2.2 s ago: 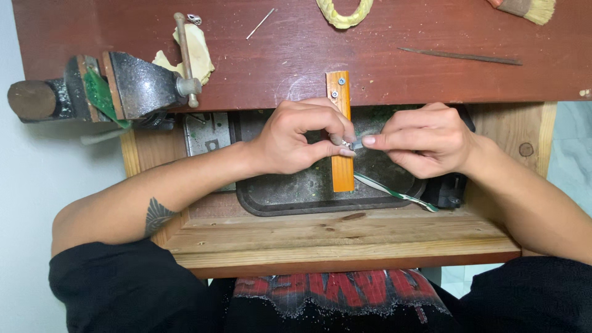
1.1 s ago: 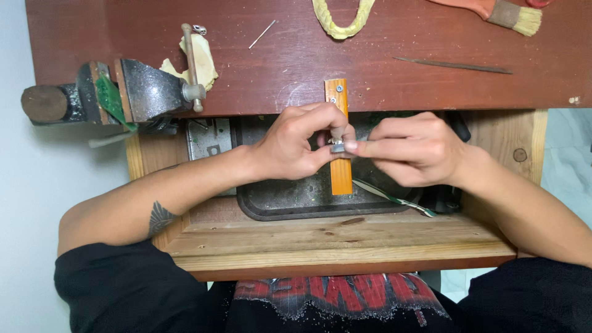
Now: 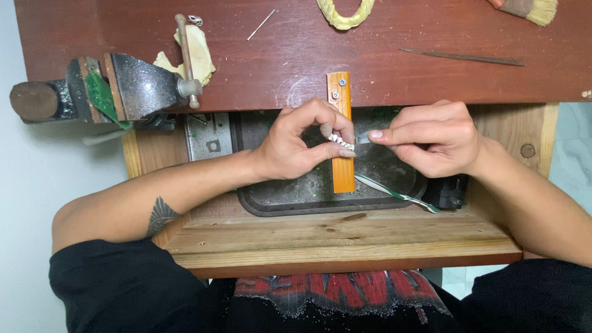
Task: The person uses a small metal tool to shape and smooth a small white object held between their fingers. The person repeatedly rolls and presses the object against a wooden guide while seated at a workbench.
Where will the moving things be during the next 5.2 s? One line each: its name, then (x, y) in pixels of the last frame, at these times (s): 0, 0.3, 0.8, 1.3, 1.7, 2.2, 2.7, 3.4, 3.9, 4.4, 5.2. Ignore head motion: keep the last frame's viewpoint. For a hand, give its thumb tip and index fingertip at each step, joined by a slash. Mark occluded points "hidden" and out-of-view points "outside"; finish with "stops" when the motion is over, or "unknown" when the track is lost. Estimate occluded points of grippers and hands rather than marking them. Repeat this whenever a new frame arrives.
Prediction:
small grey metal filing tool: (364, 138) (364, 141) (351, 149) (351, 151) (346, 150) (373, 125) (358, 151) (348, 149) (347, 146) (356, 135) (358, 142)
left hand: (352, 149)/(330, 141) (353, 149)/(327, 141) (355, 147)/(328, 145) (353, 145)/(328, 143) (355, 150)/(325, 143) (354, 153)/(325, 147) (355, 151)/(327, 148) (354, 147)/(324, 150) (356, 151)/(326, 150) (354, 154)/(341, 150) (356, 151)/(344, 149)
right hand: (384, 137)/(376, 141) (386, 138)/(374, 143) (375, 148)/(362, 153) (380, 147)/(366, 154) (376, 152)/(360, 155) (398, 127)/(387, 121) (379, 144)/(369, 151) (363, 147)/(357, 153) (364, 144)/(355, 150) (377, 137)/(365, 137) (383, 137)/(367, 144)

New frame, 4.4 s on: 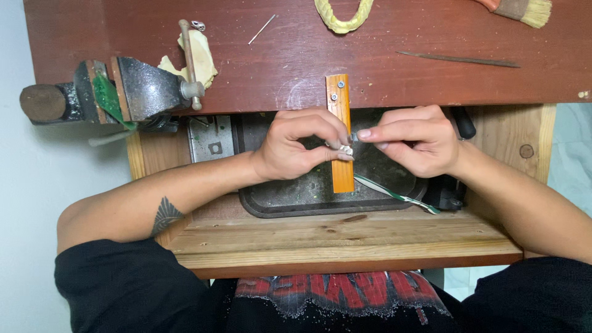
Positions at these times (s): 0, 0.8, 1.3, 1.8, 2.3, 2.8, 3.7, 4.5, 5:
small silvery-white teeth-shaped piece: (345, 150) (347, 148) (338, 135) (339, 139) (337, 133) (338, 132) (341, 129) (347, 127) (346, 137)
small grey metal filing tool: (355, 136) (357, 142) (356, 137) (369, 135) (367, 126) (355, 133) (355, 130) (369, 131) (353, 131)
left hand: (353, 154)/(340, 150) (355, 151)/(342, 149) (348, 143)/(334, 130) (349, 145)/(343, 137) (345, 134)/(337, 129) (344, 136)/(342, 131) (351, 131)/(352, 128) (354, 131)/(354, 123) (351, 125)/(358, 124)
right hand: (375, 138)/(363, 137) (382, 138)/(365, 145) (383, 133)/(369, 138) (381, 141)/(368, 130) (377, 135)/(370, 116) (370, 133)/(361, 134) (384, 142)/(365, 132) (380, 129)/(373, 132) (364, 133)/(357, 137)

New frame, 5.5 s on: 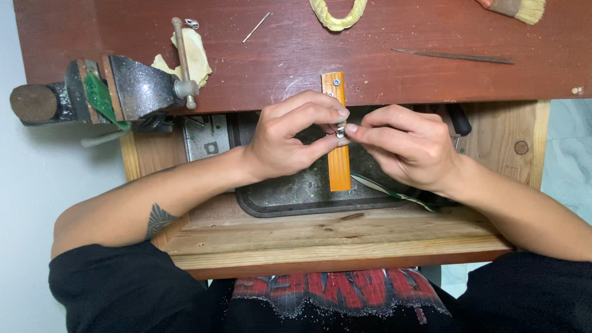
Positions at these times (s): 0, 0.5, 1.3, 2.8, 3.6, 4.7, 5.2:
small grey metal filing tool: (346, 130) (343, 131) (346, 137) (354, 137) (366, 134) (348, 136) (346, 135)
left hand: (348, 136)/(347, 118) (347, 133)/(343, 122) (350, 137)/(347, 130) (348, 140)/(347, 128) (352, 147)/(351, 121) stops
right hand: (353, 131)/(349, 135) (363, 133)/(354, 141) (367, 137)/(358, 144) (397, 142)/(364, 134) (379, 141)/(378, 136) (380, 135)/(360, 137) (373, 138)/(356, 137)

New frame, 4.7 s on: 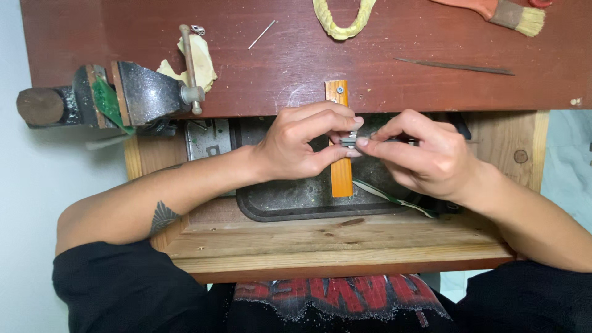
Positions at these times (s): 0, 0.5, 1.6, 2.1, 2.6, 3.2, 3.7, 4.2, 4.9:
small silvery-white teeth-shaped piece: (352, 139) (352, 138) (354, 139) (353, 139) (353, 141) (349, 143) (346, 145) (347, 158) (346, 151)
small grey metal filing tool: (351, 142) (349, 140) (358, 146) (373, 140) (365, 147) (378, 146) (375, 144) (368, 149) (360, 140)
left hand: (357, 148)/(357, 125) (357, 149)/(357, 126) (359, 147)/(359, 128) (358, 146)/(358, 129) (356, 143)/(357, 131) (357, 141)/(362, 131) (340, 142)/(347, 134) (345, 154)/(349, 143) (347, 155)/(346, 137)
right hand: (383, 141)/(363, 143) (375, 144)/(359, 143) (383, 151)/(368, 145) (387, 143)/(384, 140) (381, 150)/(377, 143) (379, 158)/(359, 144) (384, 155)/(361, 148) (378, 159)/(356, 152) (357, 152)/(356, 140)

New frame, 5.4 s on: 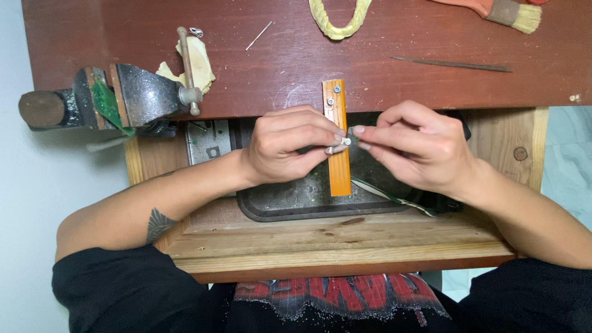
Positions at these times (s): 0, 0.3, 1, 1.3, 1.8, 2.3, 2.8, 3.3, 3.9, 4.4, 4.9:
small silvery-white teeth-shaped piece: (340, 144) (337, 147) (335, 152) (335, 151) (335, 153) (333, 153) (335, 152) (336, 154) (341, 151) (337, 155) (336, 155)
small grey metal filing tool: (352, 132) (362, 140) (369, 149) (369, 147) (364, 144) (360, 145) (370, 149) (373, 146) (369, 139) (372, 148) (372, 147)
left hand: (340, 144)/(338, 142) (340, 143)/(343, 140) (329, 145)/(340, 142) (336, 146)/(339, 142) (339, 153)/(338, 146) (333, 148)/(337, 146) stops
right hand: (364, 142)/(360, 131) (365, 151)/(351, 145) (365, 162)/(350, 149) (363, 157)/(350, 146) (365, 155)/(351, 147) (364, 161)/(349, 146) (365, 163)/(348, 147) (365, 157)/(351, 144) (369, 152)/(353, 140) (366, 161)/(351, 148) (365, 159)/(349, 146)

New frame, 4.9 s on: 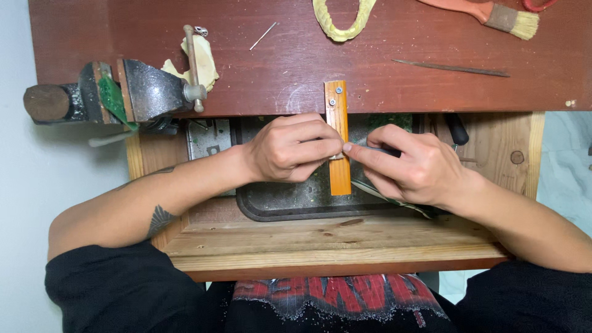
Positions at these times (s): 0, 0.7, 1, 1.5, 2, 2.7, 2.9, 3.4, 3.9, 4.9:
small grey metal filing tool: (373, 148) (374, 150) (371, 145) (373, 135) (367, 144) (375, 147) (374, 147) (358, 145) (364, 146) (364, 141)
left hand: (331, 148)/(340, 147) (330, 149)/(341, 148) (331, 148)/(340, 149) (332, 147)/(338, 150) (334, 144)/(340, 149) (333, 149)/(341, 148) (334, 149)/(340, 148) (337, 149)/(349, 152) (338, 149)/(348, 150) (350, 151)/(356, 147)
right hand: (366, 160)/(351, 147) (367, 163)/(351, 149) (368, 159)/(354, 146) (379, 144)/(360, 139) (367, 156)/(350, 145) (368, 160)/(352, 148) (368, 160)/(351, 147) (371, 142)/(360, 141) (360, 154)/(357, 144) (377, 145)/(373, 149)

